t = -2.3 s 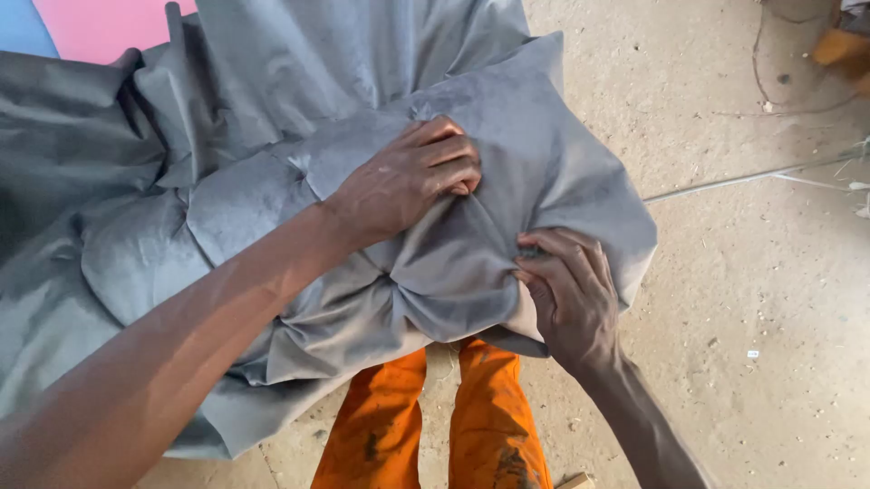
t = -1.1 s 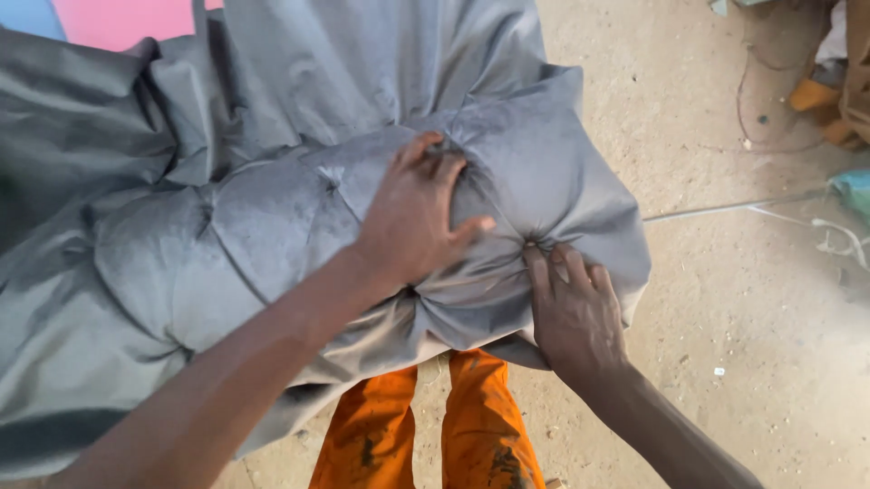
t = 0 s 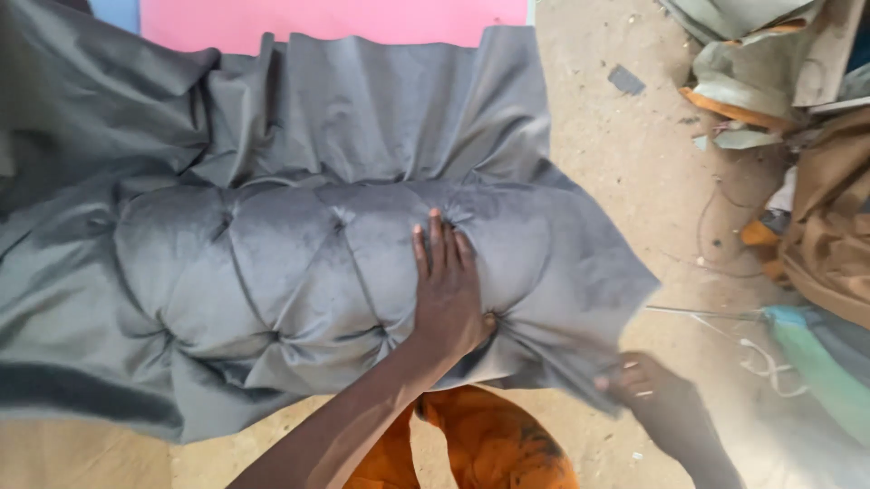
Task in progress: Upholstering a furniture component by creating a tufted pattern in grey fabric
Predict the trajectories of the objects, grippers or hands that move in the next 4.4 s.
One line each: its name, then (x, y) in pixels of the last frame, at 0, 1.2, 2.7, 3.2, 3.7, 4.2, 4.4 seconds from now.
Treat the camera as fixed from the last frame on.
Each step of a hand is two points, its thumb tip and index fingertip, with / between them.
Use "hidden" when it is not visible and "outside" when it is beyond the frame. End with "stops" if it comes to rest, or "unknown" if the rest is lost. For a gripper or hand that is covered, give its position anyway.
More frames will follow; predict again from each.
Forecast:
grey velvet upholstery fabric: (306, 244) (332, 278) (363, 268) (330, 285) (333, 335) (342, 324) (342, 338)
left hand: (495, 320)/(459, 233) (489, 316)/(474, 241) (460, 371)/(479, 335) (514, 291)/(505, 290) (551, 436)/(548, 433) (515, 278)/(502, 302) (511, 304)/(504, 305)
right hand: (606, 392)/(612, 369) (622, 141)/(622, 105) (522, 291)/(499, 298) (520, 289)/(495, 284) (547, 273)/(504, 283) (503, 313)/(493, 312) (495, 319)/(482, 326)

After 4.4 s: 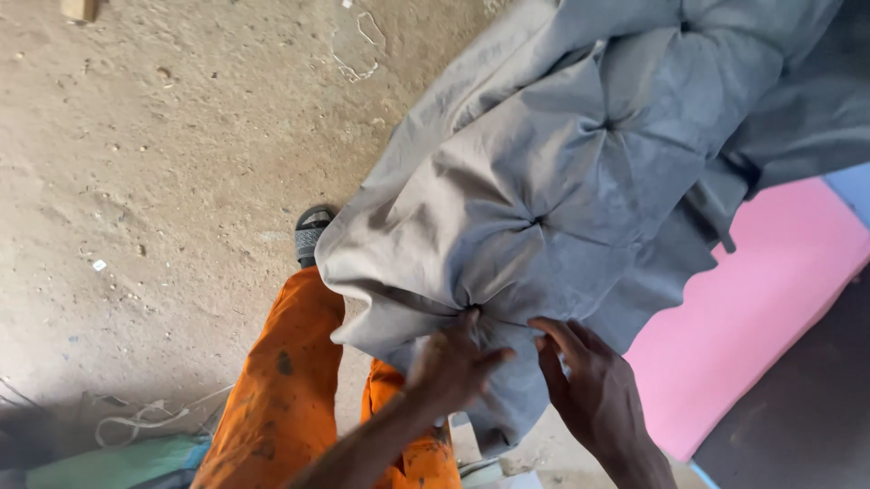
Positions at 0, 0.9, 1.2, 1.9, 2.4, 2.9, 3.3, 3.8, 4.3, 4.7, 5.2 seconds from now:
grey velvet upholstery fabric: (585, 183) (490, 128) (479, 122) (499, 123) (526, 146) (530, 147) (518, 145) (551, 153) (583, 152) (585, 140) (580, 158)
left hand: (513, 346)/(477, 314) (389, 202)/(389, 209) (391, 198)/(388, 205) (426, 218)/(441, 209) (453, 241)/(446, 245) (436, 239)/(441, 216) (438, 226)/(450, 216) (402, 305)/(396, 312) (419, 267)/(425, 235) (408, 222)/(417, 207) (448, 123)/(440, 72)
right hand: (540, 347)/(528, 324) (424, 256)/(419, 225) (413, 218)/(408, 213) (455, 212)/(432, 186) (451, 292)/(455, 291) (469, 312)/(467, 300) (469, 319)/(466, 303) (491, 349)/(496, 328) (476, 343)/(483, 321) (461, 343)/(486, 320) (496, 240)/(507, 224)

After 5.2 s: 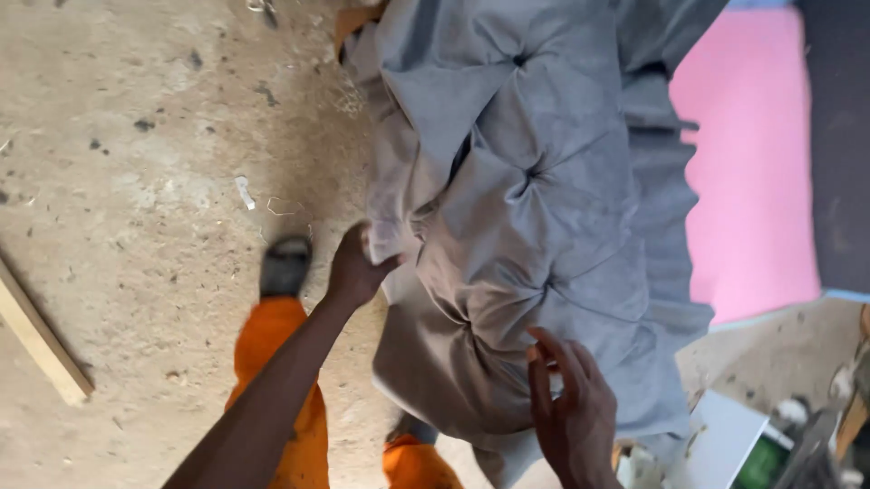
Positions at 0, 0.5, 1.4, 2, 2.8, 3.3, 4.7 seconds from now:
grey velvet upholstery fabric: (523, 190) (520, 188) (476, 188) (440, 182) (446, 184) (448, 195) (456, 180)
left hand: (407, 258)/(366, 221) (444, 257)/(443, 204) (396, 212)/(410, 229) (365, 253)/(366, 250) (469, 266)/(467, 260) (434, 283)/(434, 273) (413, 253)/(410, 247)
right hand: (534, 354)/(530, 331) (487, 262)/(515, 250) (449, 244)/(499, 240) (458, 284)/(465, 272) (487, 290)/(494, 284) (438, 323)/(442, 321) (450, 243)/(496, 223)

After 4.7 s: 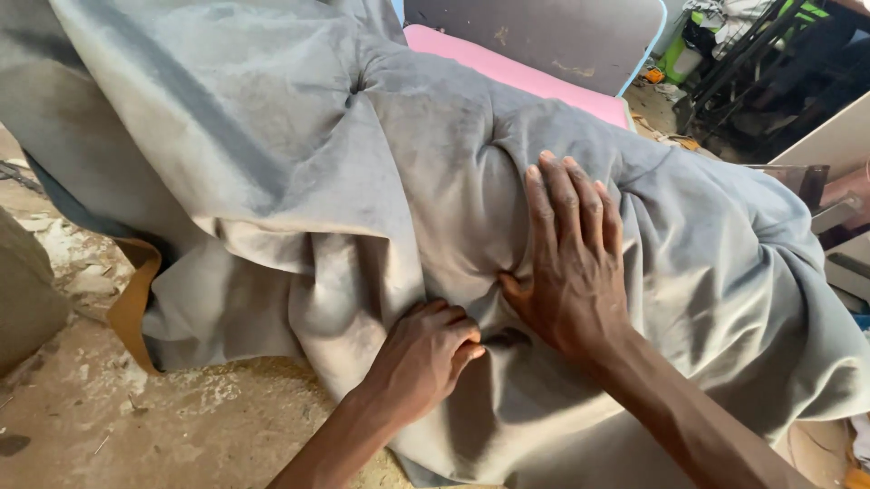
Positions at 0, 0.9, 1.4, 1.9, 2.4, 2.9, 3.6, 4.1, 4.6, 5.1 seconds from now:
grey velvet upholstery fabric: (428, 231) (422, 257) (404, 174) (390, 168) (425, 197) (425, 207) (413, 207) (464, 226) (375, 191) (384, 126)
left hand: (481, 352)/(471, 353) (506, 207)/(491, 212) (54, 98)/outside (55, 222)/(52, 248) (115, 216)/(158, 274) (149, 260)/(161, 322) (442, 315)/(422, 337) (492, 154)/(498, 158) (509, 196)/(508, 193) (463, 212)/(464, 170)
right hand: (504, 277)/(530, 174) (499, 311)/(494, 300) (487, 315)/(483, 299) (488, 302)/(472, 287) (483, 312)/(482, 296) (483, 331)/(485, 298) (430, 356)/(470, 305) (489, 373)/(489, 349) (543, 132)/(541, 137) (510, 206)/(504, 180)

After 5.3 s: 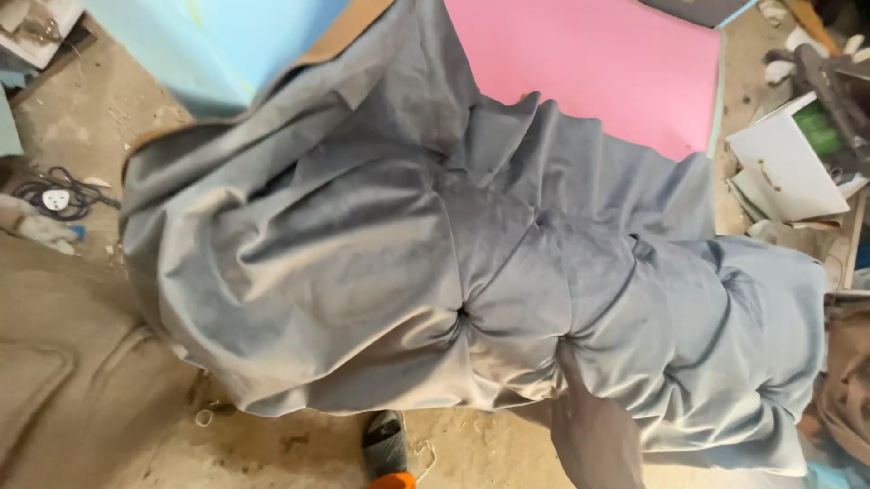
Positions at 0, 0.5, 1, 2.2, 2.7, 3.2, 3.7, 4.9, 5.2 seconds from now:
grey velvet upholstery fabric: (469, 265) (477, 262) (507, 228) (490, 258) (466, 252) (465, 251) (460, 248) (460, 220) (455, 151)
left hand: (491, 443)/(498, 417) (416, 306)/(428, 290) (489, 135)/(484, 151) (492, 205)/(465, 224) (413, 177)/(397, 190) (420, 189)/(393, 212) (404, 181)/(407, 198) (382, 191)/(396, 185) (409, 159)/(422, 158)
right hand: (560, 395)/(563, 337) (567, 396)/(558, 348) (600, 216)/(582, 202) (509, 188)/(524, 223) (503, 206)/(514, 241) (512, 196)/(515, 230) (525, 212)/(522, 231) (438, 174)/(403, 169) (480, 156)/(450, 160)

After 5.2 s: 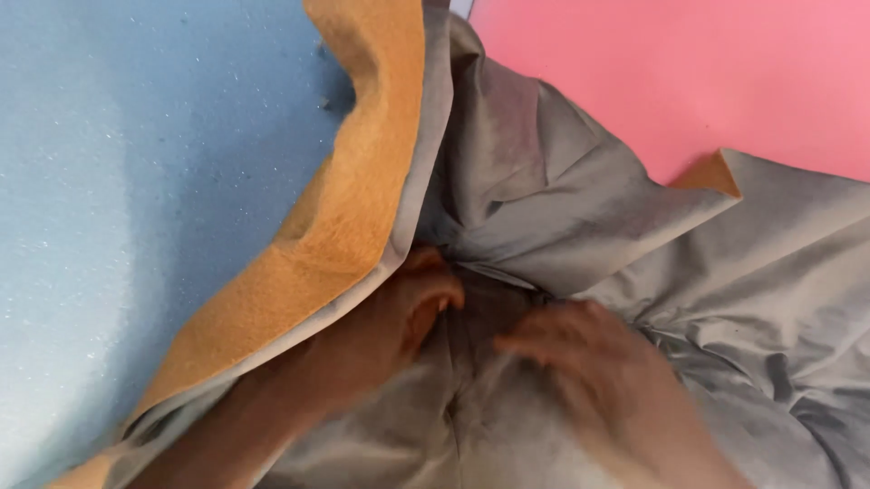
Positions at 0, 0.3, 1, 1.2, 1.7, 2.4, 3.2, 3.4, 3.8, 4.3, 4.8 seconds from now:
grey velvet upholstery fabric: (517, 299) (517, 322) (508, 315) (517, 309) (500, 314) (483, 327) (490, 377) (497, 379) (508, 386) (529, 415) (510, 436)
left hand: (436, 318)/(456, 320) (480, 409)/(465, 378) (476, 397)/(455, 391) (466, 417)/(443, 406) (470, 443)/(446, 429) (476, 381)/(469, 386) (477, 373)/(457, 393) (467, 371)/(457, 385) (435, 405)/(445, 410) (494, 449)/(452, 433) (475, 423)/(448, 413)
right hand: (549, 358)/(498, 343) (544, 349)/(517, 325) (536, 333)/(524, 341) (549, 331)/(534, 334) (537, 348)/(523, 335) (494, 389)/(489, 388) (513, 346)/(514, 342) (534, 339)/(520, 329) (535, 333)/(542, 329) (535, 350)/(540, 335) (517, 383)/(505, 354)

